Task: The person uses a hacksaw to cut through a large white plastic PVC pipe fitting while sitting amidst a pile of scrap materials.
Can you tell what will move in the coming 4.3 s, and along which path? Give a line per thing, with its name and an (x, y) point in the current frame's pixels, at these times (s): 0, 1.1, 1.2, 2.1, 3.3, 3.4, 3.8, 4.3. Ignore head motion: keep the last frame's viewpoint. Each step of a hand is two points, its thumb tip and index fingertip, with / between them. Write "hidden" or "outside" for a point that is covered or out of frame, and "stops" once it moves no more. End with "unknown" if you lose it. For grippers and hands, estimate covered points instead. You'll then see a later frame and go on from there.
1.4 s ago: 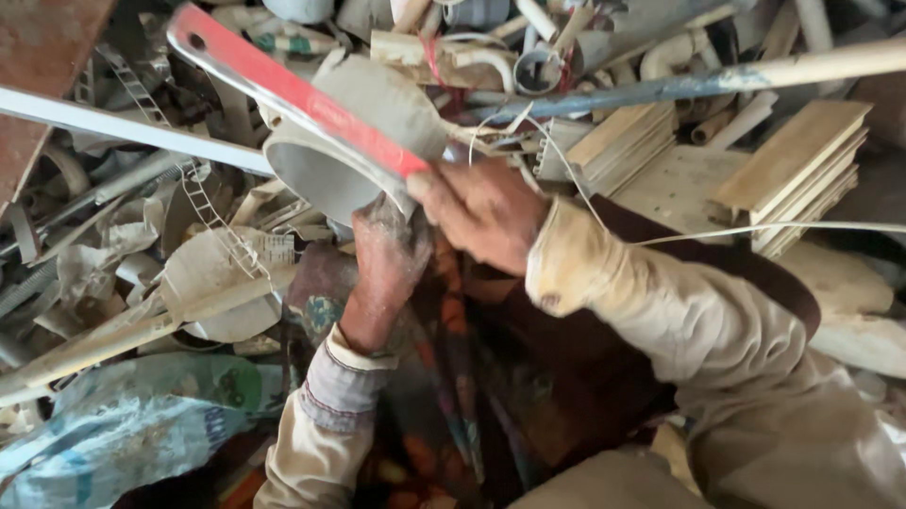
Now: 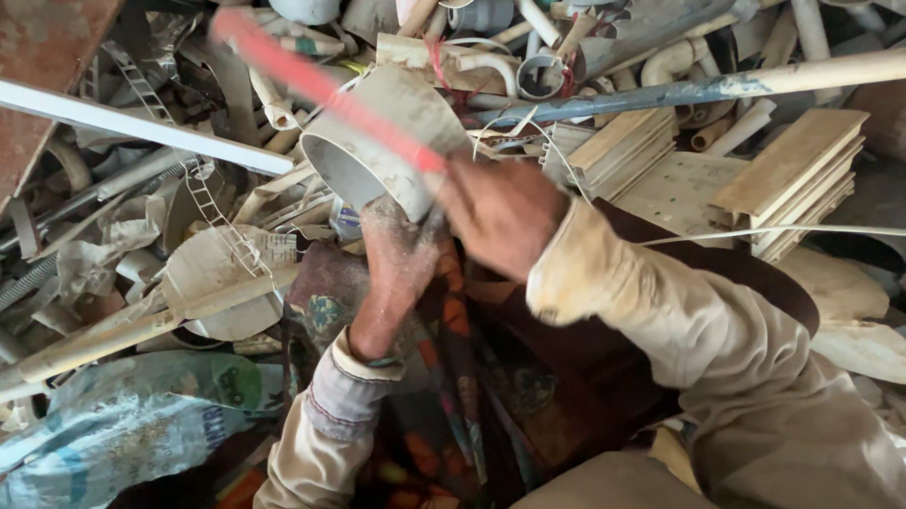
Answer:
white PVC pipe fitting: (382, 139) (415, 154) (428, 165) (381, 156) (389, 132) (401, 145) (427, 151) (379, 135)
red hacksaw: (361, 116) (513, 103) (508, 104) (409, 92) (343, 149) (399, 95) (516, 90) (422, 86)
left hand: (442, 205)/(438, 185) (475, 242)/(461, 188) (479, 231)/(459, 180) (451, 220)/(451, 202) (450, 214)/(439, 210) (460, 217)/(458, 193) (473, 229)/(462, 178) (445, 183)/(432, 149)
right hand: (443, 183)/(450, 184) (473, 136)/(476, 143) (467, 137)/(469, 143) (462, 146)/(451, 136) (431, 197)/(441, 191) (446, 156)/(437, 176) (472, 132)/(479, 114) (464, 150)/(474, 127)

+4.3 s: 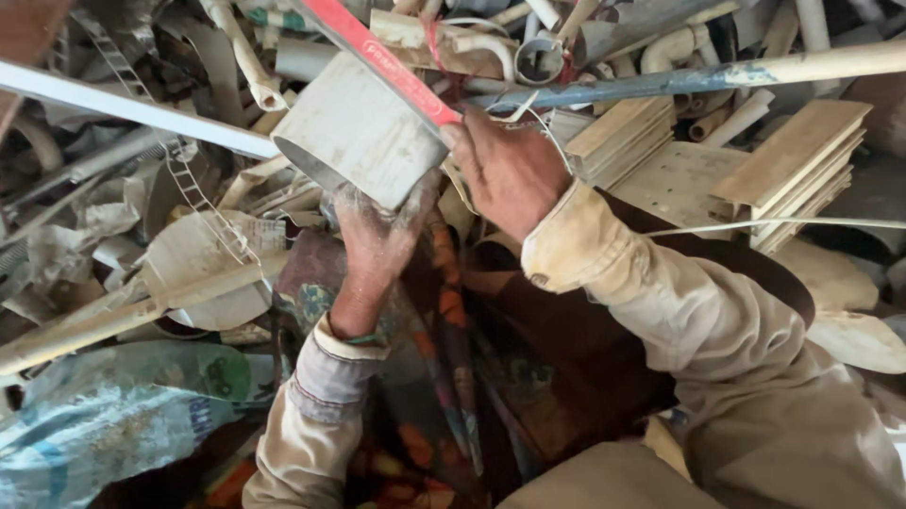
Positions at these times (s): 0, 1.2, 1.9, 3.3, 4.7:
white PVC pipe fitting: (362, 133) (371, 112) (333, 148) (324, 155) (300, 168)
red hacksaw: (403, 82) (454, 68) (384, 132) (390, 148) (346, 133)
left hand: (431, 180)/(417, 146) (437, 181)/(422, 143) (323, 160)/(360, 167) (329, 107)/(324, 148) (291, 114)/(311, 148)
right hand: (447, 146)/(458, 123) (476, 125)/(487, 115) (450, 190)/(456, 181) (412, 191)/(405, 202) (384, 188)/(389, 184)

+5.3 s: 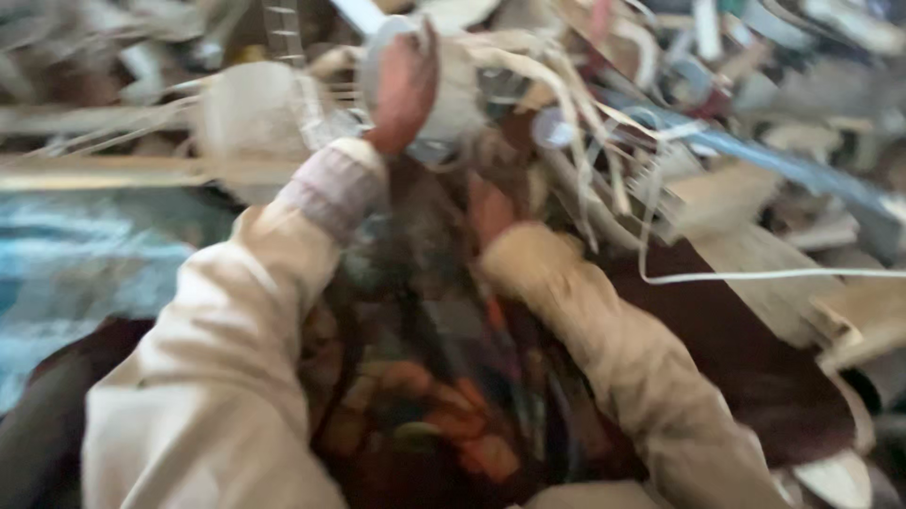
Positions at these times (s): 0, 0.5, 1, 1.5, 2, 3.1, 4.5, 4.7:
white PVC pipe fitting: (422, 82) (420, 82) (414, 80) (419, 80) (410, 77) (410, 79) hidden (399, 73)
red hacksaw: (476, 91) (475, 88) (473, 95) (477, 93) (468, 93) (455, 97) stops
left hand: (428, 22)/(423, 50) (422, 21)/(415, 48) (411, 38)/(406, 48) (416, 28)/(415, 49) (405, 40)/(402, 23) (399, 31)/(399, 49) unknown
right hand: (472, 173)/(472, 169) (483, 156)/(490, 155) (472, 148)/(482, 144) (470, 136)/(478, 137) (466, 148)/(472, 151) (467, 135)/(466, 146) (461, 144)/(470, 141) (458, 146)/(465, 145)

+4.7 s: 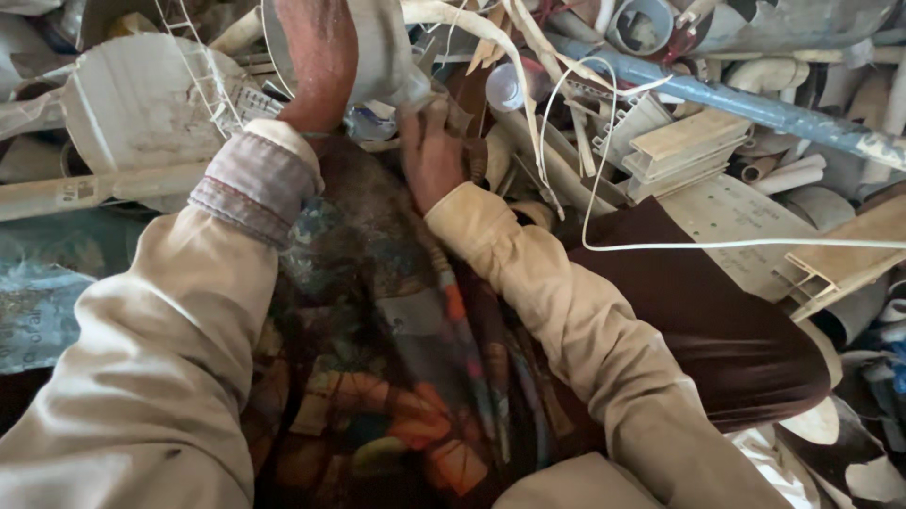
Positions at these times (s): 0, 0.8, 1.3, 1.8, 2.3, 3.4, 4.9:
white PVC pipe fitting: (337, 34) (340, 27) (351, 29) (337, 24) (360, 31) (362, 36) (365, 30)
red hacksaw: (396, 59) (396, 63) (418, 60) (406, 49) (430, 46) (412, 60) (416, 56)
left hand: outside outside outside outside (386, 1)/(379, 31) outside/(365, 27) outside/(384, 28)
right hand: (406, 117)/(416, 116) (414, 123)/(421, 116) (426, 119)/(431, 125) (419, 127)/(421, 107) (430, 119)/(432, 104) (422, 110)/(441, 105) (423, 116)/(431, 104)

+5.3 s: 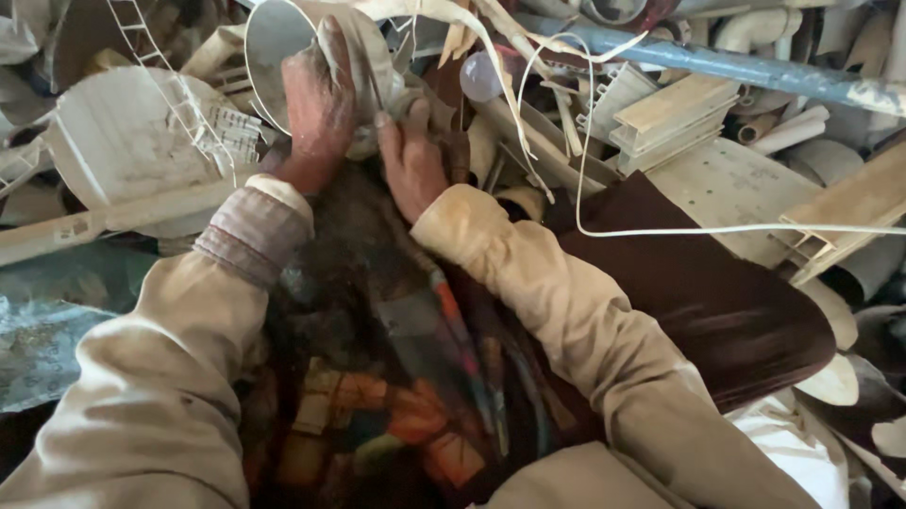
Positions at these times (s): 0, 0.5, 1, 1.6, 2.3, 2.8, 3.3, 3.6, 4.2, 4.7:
white PVC pipe fitting: (323, 68) (321, 54) (378, 70) (368, 79) (387, 41) (452, 64) (416, 88) (400, 78) (380, 72) (403, 55)
red hacksaw: (372, 76) (409, 58) (443, 89) (422, 81) (536, 77) (595, 79) (604, 85) (524, 80) (423, 71) (521, 71)
left hand: (332, 25)/(340, 65) (351, 22)/(346, 42) (409, 20)/(408, 74) (390, 44)/(391, 92) outside/(355, 77) (447, 58)/(453, 40) (459, 123)/(459, 103) (439, 101)/(432, 84) (406, 118)/(411, 82) (463, 131)/(447, 77)
right hand: (394, 126)/(408, 109) (418, 102)/(409, 109) (456, 155)/(445, 155) (446, 163)/(441, 170) (527, 132)/(495, 140) (549, 120)/(526, 127) (555, 132)/(528, 129) (518, 157)/(500, 168) (479, 157)/(463, 163) (540, 143)/(504, 181)

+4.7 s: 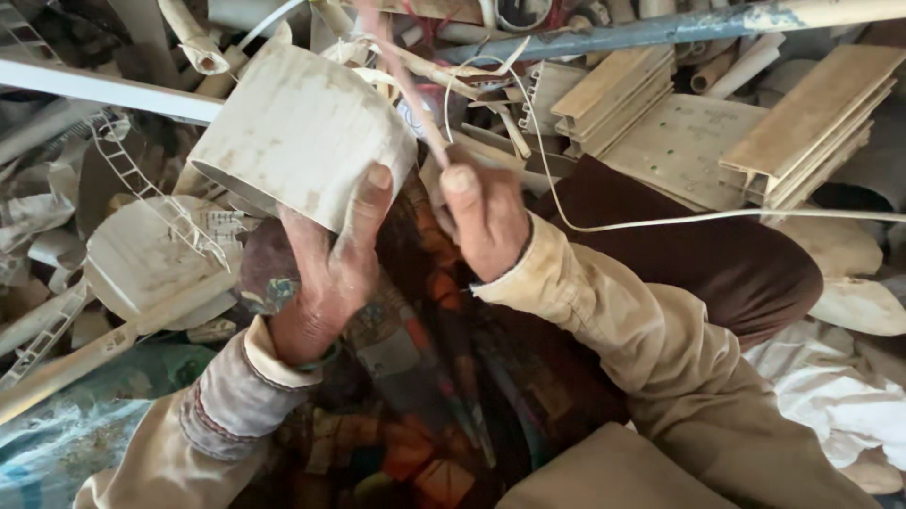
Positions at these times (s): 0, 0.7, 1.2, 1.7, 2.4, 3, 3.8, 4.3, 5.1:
white PVC pipe fitting: (303, 139) (313, 143) (328, 141) (325, 145) (317, 134) (339, 144) (390, 136) (325, 147) (337, 104)
red hacksaw: (416, 105) (371, 103) (364, 130) (329, 138) (375, 123) (398, 99) (477, 93) (385, 106) (454, 81)
left hand: (383, 180)/(351, 139) (382, 189)/(375, 157) (409, 213)/(403, 182) (400, 223)/(401, 195) (402, 199)/(400, 177) (419, 226)/(415, 197) (419, 219)/(406, 171) (400, 209)/(395, 173) (401, 188)/(394, 161)
right hand: (454, 166)/(446, 202) (420, 172)/(418, 183) (423, 174)/(420, 184) (422, 175)/(414, 180) (435, 172)/(429, 232) (429, 157)/(416, 150) (447, 113)/(450, 141) (428, 166)/(425, 203) (447, 125)/(431, 119)

